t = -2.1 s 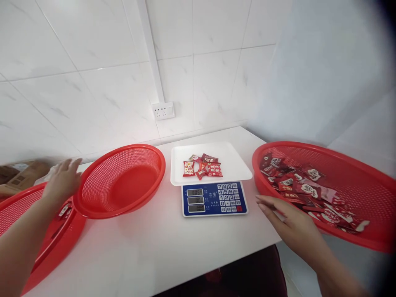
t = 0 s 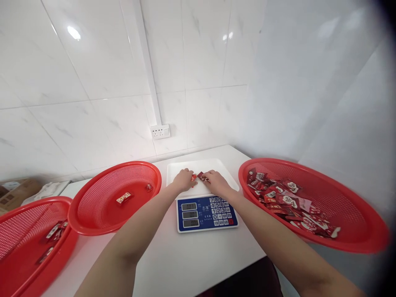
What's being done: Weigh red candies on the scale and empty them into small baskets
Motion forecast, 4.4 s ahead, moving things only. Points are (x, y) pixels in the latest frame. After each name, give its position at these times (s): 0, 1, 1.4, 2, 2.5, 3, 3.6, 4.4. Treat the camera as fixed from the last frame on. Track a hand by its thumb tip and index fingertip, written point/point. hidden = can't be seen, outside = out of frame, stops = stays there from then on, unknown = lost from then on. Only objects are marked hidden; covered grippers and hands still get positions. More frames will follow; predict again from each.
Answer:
slim red candy with gold lettering: (194, 177) (130, 211) stops
red candy with white characters: (204, 177) (186, 191) (190, 196) (142, 197) stops
left hand: (196, 181)/(194, 175) (178, 180)/(188, 178) (193, 193)/(197, 189) (147, 188)/(137, 169) (200, 200)/(192, 183) (190, 212)/(184, 203) (189, 214)/(185, 211) (201, 211)/(201, 206)
right hand: (205, 180)/(201, 178) (182, 189)/(177, 183) (190, 180)/(182, 175) (244, 182)/(241, 168) (278, 217)/(260, 199) (294, 205)/(284, 184) (286, 189)/(281, 185) (272, 174)/(268, 179)

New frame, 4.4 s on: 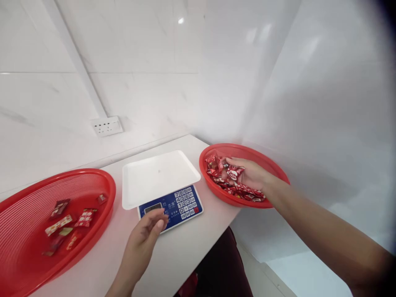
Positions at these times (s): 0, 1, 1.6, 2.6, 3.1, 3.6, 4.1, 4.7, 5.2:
red candy with round white logo: (233, 173) (147, 218) (175, 178) stops
red candy with yellow label: hidden (180, 178) (166, 224) (151, 182) stops
red candy packet with white edges: hidden hidden hidden hidden hidden hidden hidden (212, 185) (158, 224)
left hand: (163, 218)/(163, 209) (144, 215)/(146, 208) (168, 228)/(169, 226) (138, 231)/(142, 248) (155, 232)/(157, 250) (155, 233)/(156, 250) (158, 232)/(158, 247) (172, 225)/(175, 223) (160, 223)/(161, 225)
right hand: (224, 160)/(222, 166) (174, 167)/(171, 166) (163, 219)/(175, 224) (217, 179)/(214, 175) (243, 188)/(235, 186) (249, 191)/(240, 176) (249, 185)/(243, 178) (216, 181)/(210, 167) (183, 208)/(182, 205)

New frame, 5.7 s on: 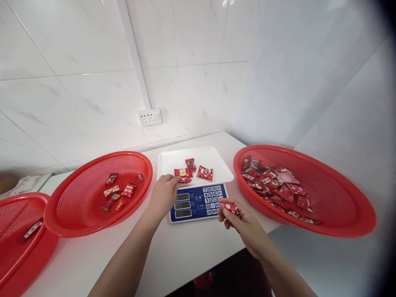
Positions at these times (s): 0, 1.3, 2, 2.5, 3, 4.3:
red candy with white dots: (230, 208) (209, 190) (196, 174) stops
left hand: (175, 181)/(183, 178) (192, 206)/(191, 195) (164, 221)/(165, 221) (180, 246)/(182, 250) (185, 251)/(188, 251) (198, 245)/(202, 235)
right hand: (223, 206)/(218, 202) (213, 191)/(214, 196) (233, 179)/(230, 174) unknown

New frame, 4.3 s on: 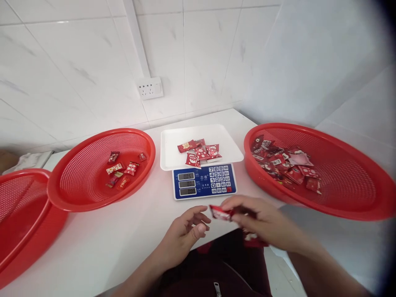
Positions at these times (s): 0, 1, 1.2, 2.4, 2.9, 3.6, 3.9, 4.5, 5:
small red and white candy: (221, 214) (181, 177) (176, 158) stops
maroon candy packet with cream print: (254, 239) (233, 238) (232, 238) (209, 229) (212, 226) hidden hidden hidden hidden
left hand: (204, 223)/(208, 212) (181, 183)/(182, 177) (178, 165)/(179, 157) (214, 234)/(209, 247) (214, 233)/(210, 244) (210, 234)/(212, 232) (204, 235)/(207, 234) (199, 233)/(202, 231) (197, 234)/(201, 231)
right hand: (233, 211)/(225, 208) (217, 206)/(210, 208) (221, 207)/(212, 208) (211, 224)/(211, 242) (219, 217)/(218, 228) (270, 178)/(265, 168) (214, 154)/(211, 147) (196, 144)/(194, 143) (189, 149)/(183, 148)

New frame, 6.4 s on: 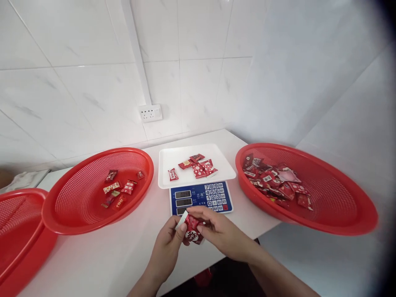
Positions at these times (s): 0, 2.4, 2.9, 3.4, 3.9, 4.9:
orange-red candy: hidden hidden (222, 168) (186, 173) hidden hidden
left hand: (186, 222)/(190, 228) (196, 245)/(195, 243) (202, 248)/(204, 245) (189, 249)/(191, 246) (189, 249)/(191, 245) (192, 173)/(191, 164)

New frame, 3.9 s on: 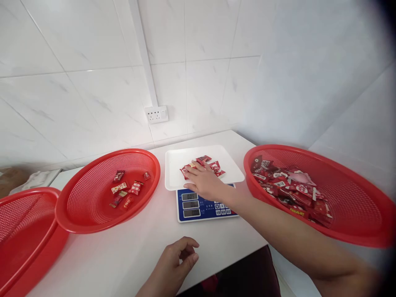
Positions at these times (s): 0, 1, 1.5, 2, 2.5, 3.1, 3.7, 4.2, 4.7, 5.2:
small red and white candy: (184, 172) hidden hidden hidden (181, 172) (180, 168) (180, 164) (178, 165) hidden hidden
orange-red candy: hidden hidden hidden (197, 175) (197, 175) (197, 175) (197, 175) (197, 175) (195, 178) (188, 176)
left hand: (197, 253)/(199, 248) (198, 175)/(197, 165) (209, 175)/(205, 171) (195, 164)/(194, 158) (185, 177)/(187, 167) (199, 181)/(197, 169) (218, 176)/(215, 162) (187, 169)/(184, 162) (188, 178)/(187, 171) (194, 177)/(192, 162)
right hand: (184, 185)/(182, 174) (283, 219)/(277, 199) (285, 220)/(279, 202) stops

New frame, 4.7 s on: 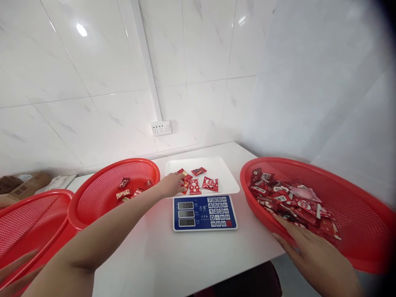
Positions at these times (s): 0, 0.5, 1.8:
left hand: (185, 187)/(185, 181) (190, 187)/(190, 172) (179, 178)/(179, 171)

